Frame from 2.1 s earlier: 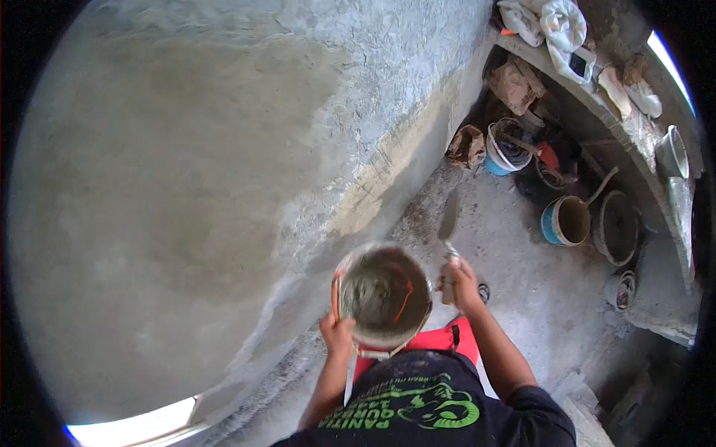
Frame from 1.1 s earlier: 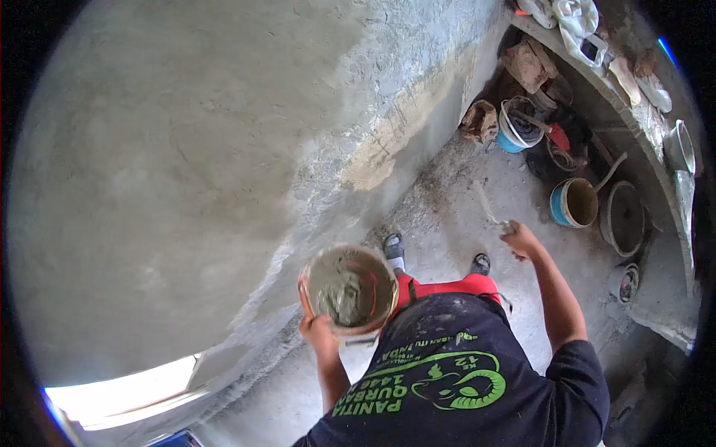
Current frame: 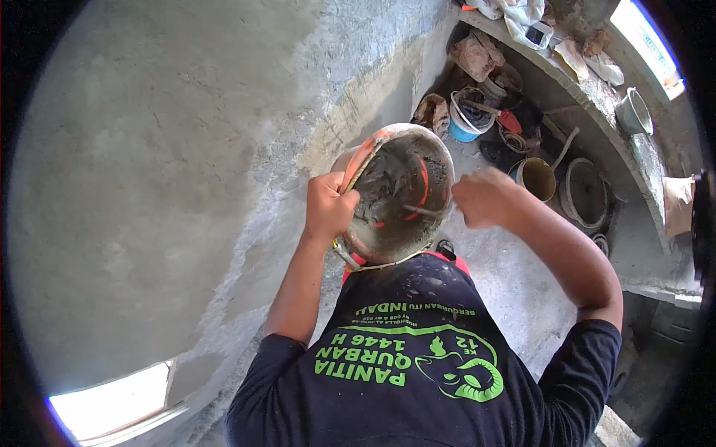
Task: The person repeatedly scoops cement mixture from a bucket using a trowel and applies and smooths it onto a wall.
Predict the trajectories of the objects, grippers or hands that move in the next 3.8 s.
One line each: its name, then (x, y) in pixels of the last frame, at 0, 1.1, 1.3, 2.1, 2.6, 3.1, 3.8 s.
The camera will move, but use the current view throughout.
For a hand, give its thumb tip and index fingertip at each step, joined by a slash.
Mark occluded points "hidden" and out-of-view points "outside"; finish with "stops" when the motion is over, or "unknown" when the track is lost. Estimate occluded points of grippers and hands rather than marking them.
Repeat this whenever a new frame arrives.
orange cement bucket: (394, 194) (378, 188) (370, 205) (368, 235) (371, 227) stops
pointed metal trowel: (425, 212) (411, 229) (393, 213) (342, 168) (351, 160) (362, 160) (340, 161)
left hand: (350, 194)/(344, 200) (349, 197)/(344, 210) (353, 225)/(351, 228) (344, 249)/(343, 247) (352, 237)/(349, 239) (356, 242)/(353, 241) (348, 236)/(344, 237)
right hand: (473, 214)/(473, 208) (438, 231)/(438, 243) (412, 222)/(406, 230) (346, 185)/(352, 181) (350, 175)/(354, 174) (354, 172)/(357, 173) (346, 182)/(348, 178)

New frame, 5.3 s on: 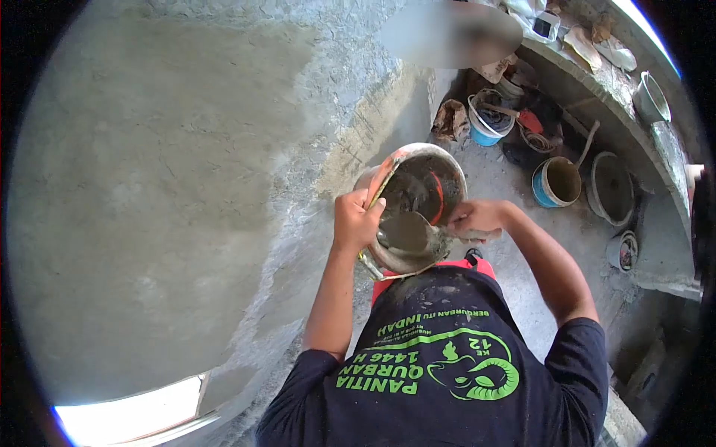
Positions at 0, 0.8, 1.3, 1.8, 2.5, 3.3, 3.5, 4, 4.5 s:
orange cement bucket: (413, 203) (390, 216) (376, 234) (385, 273) (395, 263) (390, 275) stops
pointed metal trowel: (418, 234) (420, 251) (400, 228) (347, 214) (367, 198) (348, 206) (362, 203) (368, 197) (369, 197)
left hand: (381, 201)/(368, 215) (366, 225)/(360, 239) (364, 250)/(363, 250) (359, 282)/(360, 284) (371, 279)/(371, 282) (369, 289)/(368, 290) (372, 286)/(371, 285) (376, 283)/(374, 281) (372, 291)/(370, 288)
right hand: (454, 234)/(453, 238) (439, 261)/(444, 272) (408, 242)/(407, 241) (355, 231)/(361, 223) (363, 218)/(370, 215) (355, 225)/(361, 217) (358, 223)/(365, 217) (360, 217)/(367, 215) (363, 216)/(370, 214)

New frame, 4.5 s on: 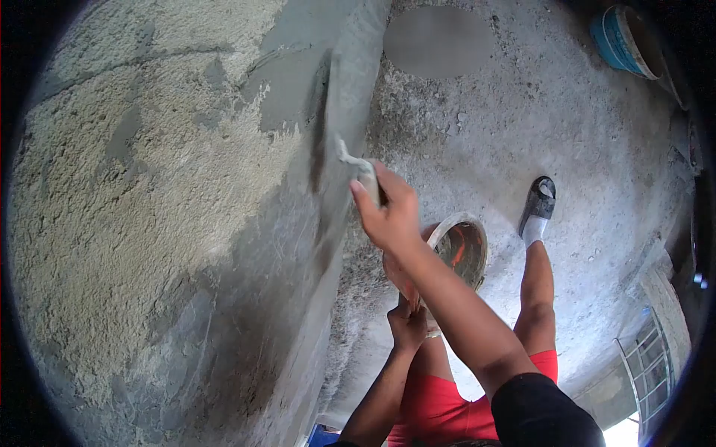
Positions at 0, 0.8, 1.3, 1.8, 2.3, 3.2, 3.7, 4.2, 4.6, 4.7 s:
orange cement bucket: (452, 253) (443, 268) (440, 264) (443, 268) (440, 262) (446, 260) (440, 259) (452, 260) (453, 259) (447, 256)
pointed metal trowel: (338, 132) (269, 219) (279, 273) (211, 217) (238, 256) (308, 155) (279, 154) (354, 109) (319, 157) (298, 143)
left hand: (426, 306)/(418, 297) (430, 308)/(426, 301) (427, 299)/(426, 308) (433, 305)/(433, 304) (428, 304)/(424, 310) (428, 305)/(428, 308) (418, 298)/(416, 295) (429, 303)/(424, 298) (428, 312)/(421, 305) (427, 311)/(422, 309)
right hand: (348, 196)/(361, 175) (319, 274)/(328, 237) (320, 315)/(327, 283) (289, 280)/(298, 232) (309, 318)/(310, 274) (327, 222)/(326, 203) (303, 259)/(307, 223) (371, 159)/(360, 167) (345, 218)/(341, 212) (319, 227)/(318, 217)

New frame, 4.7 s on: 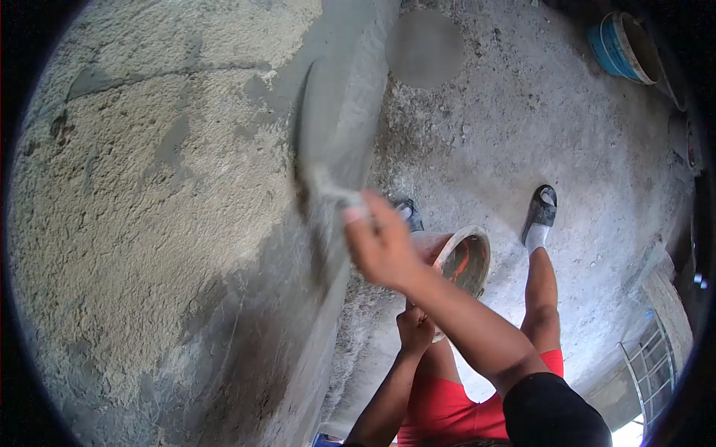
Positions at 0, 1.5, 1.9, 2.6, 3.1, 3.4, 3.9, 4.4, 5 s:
orange cement bucket: (453, 264) (503, 331) hidden hidden hidden hidden (513, 326) (453, 220) (453, 227)
pointed metal trowel: (320, 156) (643, 344) hidden hidden hidden hidden (624, 371) (380, 118) (341, 94)
left hand: (434, 317)/(429, 316) (452, 360)/(445, 362) unknown
right hand: (339, 235)/(338, 225) (640, 376)/(642, 348) unknown

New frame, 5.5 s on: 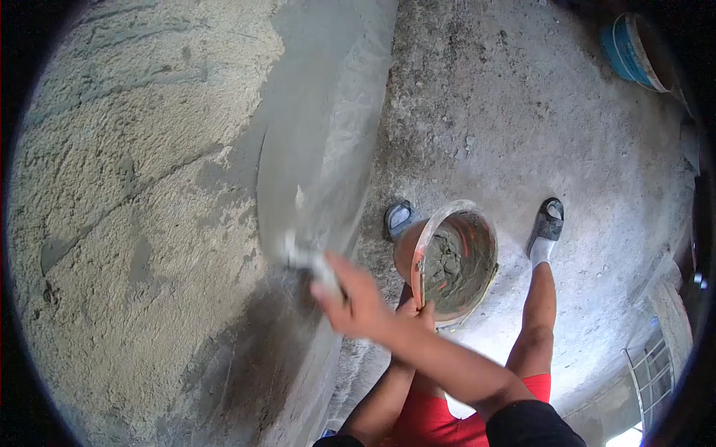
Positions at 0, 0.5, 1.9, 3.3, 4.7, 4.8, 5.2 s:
orange cement bucket: (447, 260) (447, 269) (458, 269) (474, 225) (451, 259) (446, 267) (441, 260)
pointed metal trowel: (282, 223) (305, 235) (258, 272) (494, 276) (334, 147) (292, 188) (308, 205)
left hand: (433, 303)/(431, 296) (427, 305)/(429, 302) (442, 307)/(438, 307) (431, 258)/(420, 284) (419, 305)/(417, 303) (420, 305)/(412, 292) (424, 300)/(422, 298)
right hand: (321, 290)/(327, 256) (332, 289)/(334, 263) (325, 329)/(316, 294) (543, 268)/(535, 287) (352, 206)/(355, 190) (337, 251)/(343, 222) (341, 270)/(348, 240)

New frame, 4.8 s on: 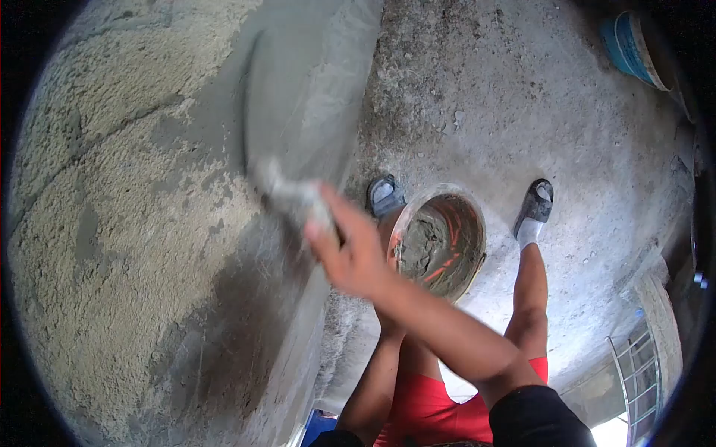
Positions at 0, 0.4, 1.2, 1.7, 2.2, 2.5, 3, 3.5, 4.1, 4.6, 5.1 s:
orange cement bucket: (434, 244) (428, 236) (434, 245) (439, 236) (431, 245) (425, 246) (430, 247) (445, 275) outside outside outside
pointed metal trowel: (266, 151) (284, 171) (320, 154) (325, 131) (318, 165) (262, 243) (273, 229) (244, 273) hidden hidden (104, 360)
left hand: (406, 283)/(398, 269) (411, 278)/(408, 276) (413, 291)/(405, 283) (411, 285)/(406, 284) (402, 282)/(400, 279) (409, 281)/(411, 290) (413, 282)/(411, 281) (427, 316)/(421, 307) outside outside outside
right hand: (316, 222)/(322, 189) (321, 244)/(328, 210) (335, 229)/(338, 199) (340, 202)/(342, 181) (339, 237)/(342, 208) (302, 299)/(307, 262) (316, 286)/(316, 251) (301, 340)/(294, 305) unknown

